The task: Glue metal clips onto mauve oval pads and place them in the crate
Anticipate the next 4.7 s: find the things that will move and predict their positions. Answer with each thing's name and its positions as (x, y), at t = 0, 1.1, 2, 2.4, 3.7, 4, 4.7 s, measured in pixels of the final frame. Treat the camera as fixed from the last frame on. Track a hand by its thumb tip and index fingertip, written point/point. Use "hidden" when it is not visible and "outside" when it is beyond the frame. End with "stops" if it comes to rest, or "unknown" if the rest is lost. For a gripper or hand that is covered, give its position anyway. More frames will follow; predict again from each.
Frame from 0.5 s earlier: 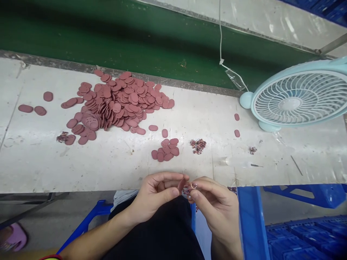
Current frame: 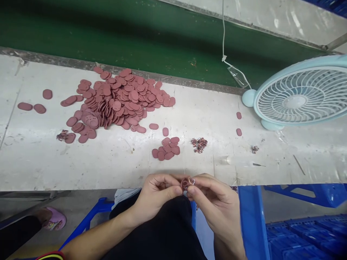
mauve oval pad with metal clip: (185, 185) (187, 180) (208, 218) (201, 216) (201, 211) (202, 212) hidden
mauve oval pad: hidden hidden (158, 155) hidden (160, 161) (161, 161) (183, 184)
left hand: (182, 189)/(182, 192) (176, 184)/(179, 180) (157, 160)/(160, 150) unknown
right hand: (190, 189)/(189, 182) (195, 181)/(193, 177) (210, 219)/(209, 219) (200, 217)/(200, 215) (197, 209)/(199, 208) (202, 208)/(203, 210) (256, 174)/(239, 161)

